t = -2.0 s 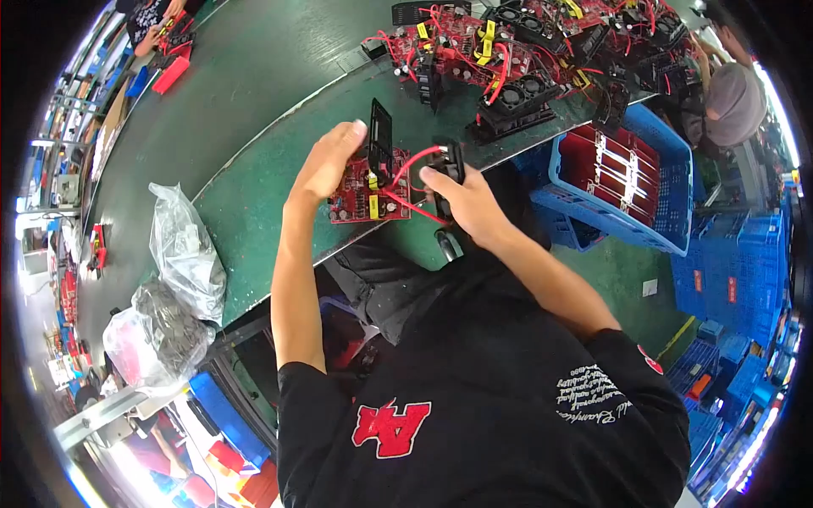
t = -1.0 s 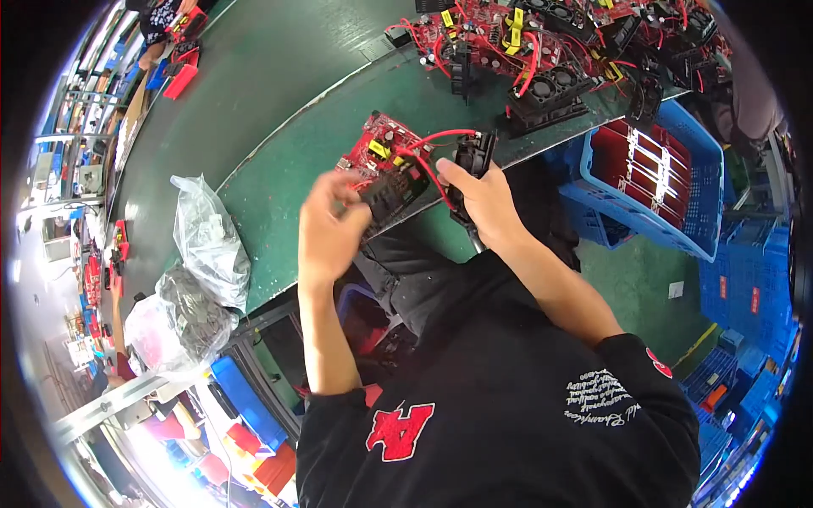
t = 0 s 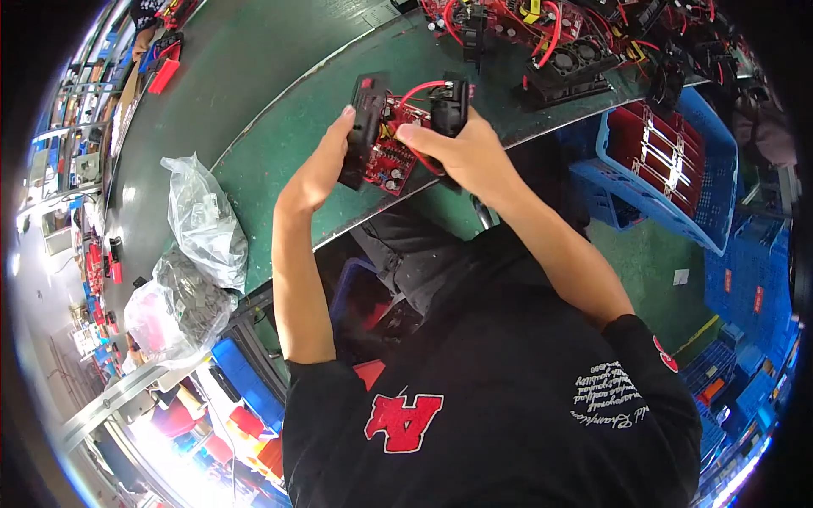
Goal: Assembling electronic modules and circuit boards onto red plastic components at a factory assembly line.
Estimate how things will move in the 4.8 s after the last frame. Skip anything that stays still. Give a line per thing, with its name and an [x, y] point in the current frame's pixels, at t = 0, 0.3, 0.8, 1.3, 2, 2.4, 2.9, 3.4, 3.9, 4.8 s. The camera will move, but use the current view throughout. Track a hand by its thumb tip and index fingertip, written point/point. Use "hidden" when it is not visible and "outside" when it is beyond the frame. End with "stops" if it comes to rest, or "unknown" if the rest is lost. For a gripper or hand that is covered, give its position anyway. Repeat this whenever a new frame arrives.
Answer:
red circuit board assembly with black end panels: [396, 140] [405, 129] [402, 106] [436, 145] [532, 126] [622, 175] [644, 194] [656, 271] [642, 273] [685, 220]
red ribbed housing shell: hidden hidden hidden hidden hidden hidden hidden [688, 139] [603, 94] [453, 158]
left hand: [360, 113]/[372, 139] [399, 150]/[371, 149] [382, 162]/[381, 130] [418, 143]/[395, 118] outside/[377, 18] outside outside [656, 122]/[659, 113] [587, 101]/[587, 103] [490, 209]/[495, 204]
right hand: [403, 134]/[416, 120] [392, 169]/[465, 93] [409, 141]/[456, 83] [464, 186]/[471, 155] [587, 191]/[567, 123] [650, 246]/[647, 178] [662, 261]/[660, 200] [658, 316]/[659, 279] [646, 312]/[645, 277] [713, 291]/[670, 188]

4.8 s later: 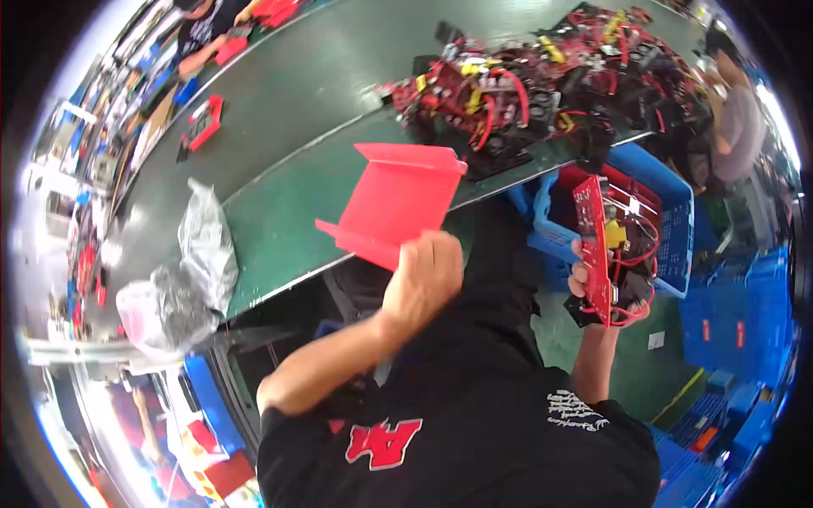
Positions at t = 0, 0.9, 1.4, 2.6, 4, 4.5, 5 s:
red circuit board assembly with black end panels: [610, 251] [543, 279] [548, 270] [551, 261] [543, 260] [505, 270] [503, 274]
red ribbed housing shell: [396, 203] [378, 203] [372, 213] [372, 206] [372, 197] [361, 201] [365, 199]
left hand: [431, 252]/[433, 247] [323, 210]/[317, 222] [319, 224]/[308, 226] [327, 216]/[310, 215] [340, 185]/[328, 151] [341, 166]/[335, 158] [367, 163]/[367, 152]
right hand: [649, 307]/[596, 230] [607, 300]/[567, 262] [617, 285]/[570, 257] [593, 288]/[562, 252] [589, 293]/[563, 255] [554, 306]/[523, 251] [550, 309]/[520, 258]

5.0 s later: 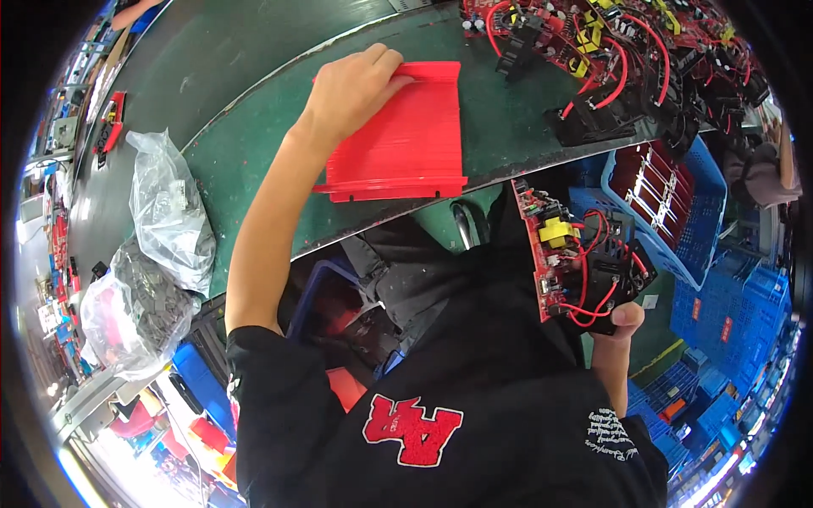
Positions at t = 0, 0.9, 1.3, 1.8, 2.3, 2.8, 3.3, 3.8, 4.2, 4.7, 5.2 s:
red circuit board assembly with black end panels: [572, 257] [500, 173] [502, 177] [496, 168] [479, 168] [475, 170] [457, 153] [455, 145] [458, 130] [445, 118] [433, 108]
red ribbed housing shell: [398, 133] [380, 139] [382, 140] [379, 132] [360, 142] [348, 142] [360, 138] [370, 137] [369, 137] [362, 125] [351, 146]
left hand: [396, 79]/[397, 63] [351, 173]/[365, 154] [349, 172]/[365, 154] [348, 166]/[361, 152] [348, 185]/[349, 172] [343, 191]/[338, 179] [352, 180]/[344, 142] [367, 167]/[364, 137] [454, 190]/[423, 181] [438, 167]/[426, 156] [417, 142]/[364, 119]
right hand: [621, 316]/[591, 239] [514, 246]/[529, 175] [507, 248]/[520, 188] [502, 250]/[514, 184] [488, 273]/[509, 181] [490, 277]/[508, 186] [477, 241]/[482, 180] [482, 192]/[498, 175] [476, 168]/[481, 150] [463, 144]/[468, 124] [460, 133]/[468, 124]

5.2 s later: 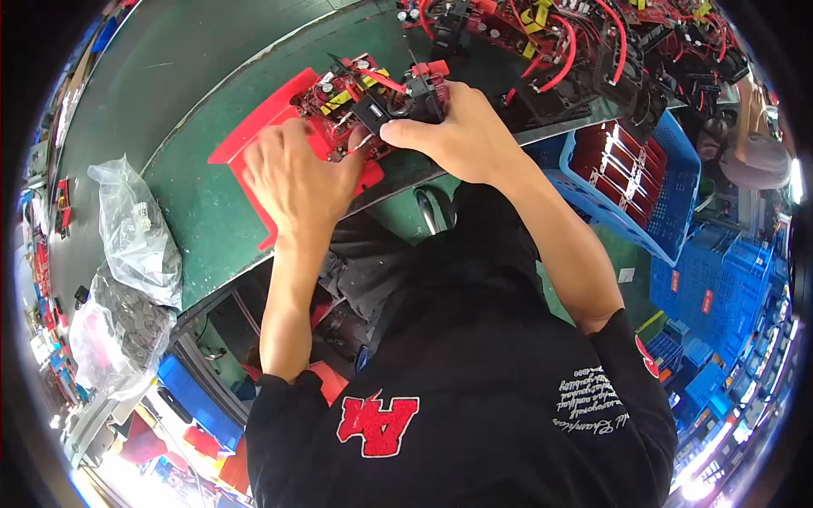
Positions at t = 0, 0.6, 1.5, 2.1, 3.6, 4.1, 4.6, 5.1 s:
red circuit board assembly with black end panels: [366, 107] [330, 118] [336, 119] [337, 122] [329, 113] [324, 114] [321, 115] [347, 132]
red ribbed housing shell: [292, 152] [275, 151] [274, 149] [271, 152] [261, 157] [258, 154] [260, 157] [251, 163]
left hand: [357, 141]/[303, 123] [302, 184]/[234, 183] [312, 205]/[245, 124] [324, 212]/[240, 133] [339, 185]/[308, 186] [357, 186]/[308, 190] [360, 171]/[313, 180] [267, 170]/[243, 175]
right hand: [393, 130]/[405, 119] [358, 135]/[389, 124] [396, 164]/[369, 106] [402, 163]/[371, 104] [367, 149]/[371, 126] [371, 153]/[357, 107] [387, 131]/[370, 69] [446, 36]/[380, 96]

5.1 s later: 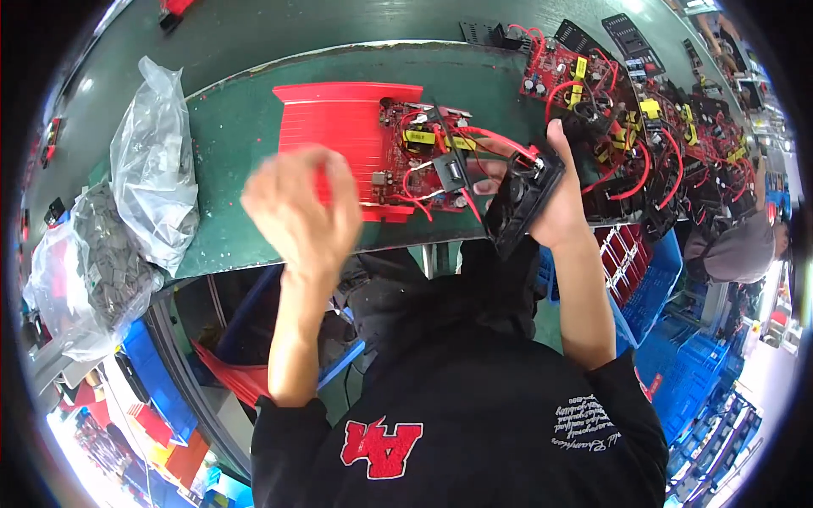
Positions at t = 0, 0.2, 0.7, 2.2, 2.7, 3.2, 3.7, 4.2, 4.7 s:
red circuit board assembly with black end panels: [438, 159] [435, 166] [500, 201] [504, 228] [483, 230] [486, 227] [481, 231] [482, 229] [470, 209]
red ribbed housing shell: [340, 147] [345, 149] [372, 154] [372, 148] [359, 146] [364, 152] [363, 156] [361, 159] [355, 156]
left hand: [355, 163]/[325, 155] [323, 154]/[277, 146] [350, 159]/[304, 150] [360, 164]/[346, 114] [346, 161]/[343, 109] [355, 165]/[344, 114] [356, 164]/[345, 114] [354, 166]/[343, 117] [345, 179]/[339, 119]
right hand: [562, 120]/[482, 141] [512, 179]/[473, 161] [503, 271]/[513, 174] [486, 294]/[519, 249] [456, 310]/[494, 244] [465, 304]/[500, 245] [467, 301]/[503, 244] [469, 309]/[501, 239] [473, 304]/[495, 234]

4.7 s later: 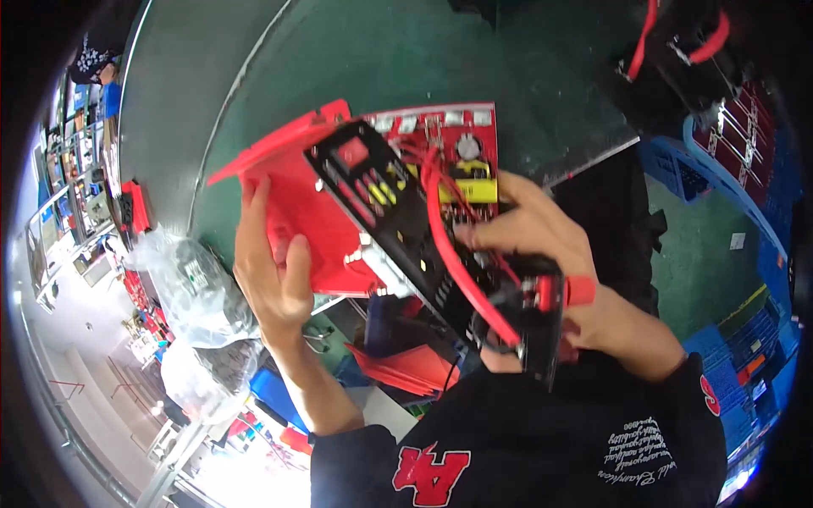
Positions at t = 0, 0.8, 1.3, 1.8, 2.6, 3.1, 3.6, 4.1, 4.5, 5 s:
red circuit board assembly with black end panels: [426, 210] [425, 246] [398, 222] [373, 209] [368, 201] [347, 215] [364, 206] [355, 213] [359, 208] [340, 211]
red ribbed housing shell: [302, 203] [277, 266] [280, 181] [311, 204] [295, 214] [288, 216] [291, 216] [290, 217] [289, 214] [299, 201]
left hand: [300, 238]/[265, 184] [306, 252]/[259, 204] [302, 242]/[263, 193] [305, 233]/[268, 180] [415, 273]/[369, 273] [408, 256]/[367, 273] [394, 266]/[364, 261] [409, 266]/[364, 262] [422, 259]/[362, 266] [272, 232]/[255, 216]
right hand: [482, 340]/[475, 234] [473, 338]/[463, 253] [468, 341]/[453, 244] [427, 324]/[430, 237] [515, 72]/[450, 157] [435, 187]/[423, 159] [485, 130]/[447, 139] [458, 175]/[438, 158] [464, 189]/[435, 145] [412, 285]/[396, 166]

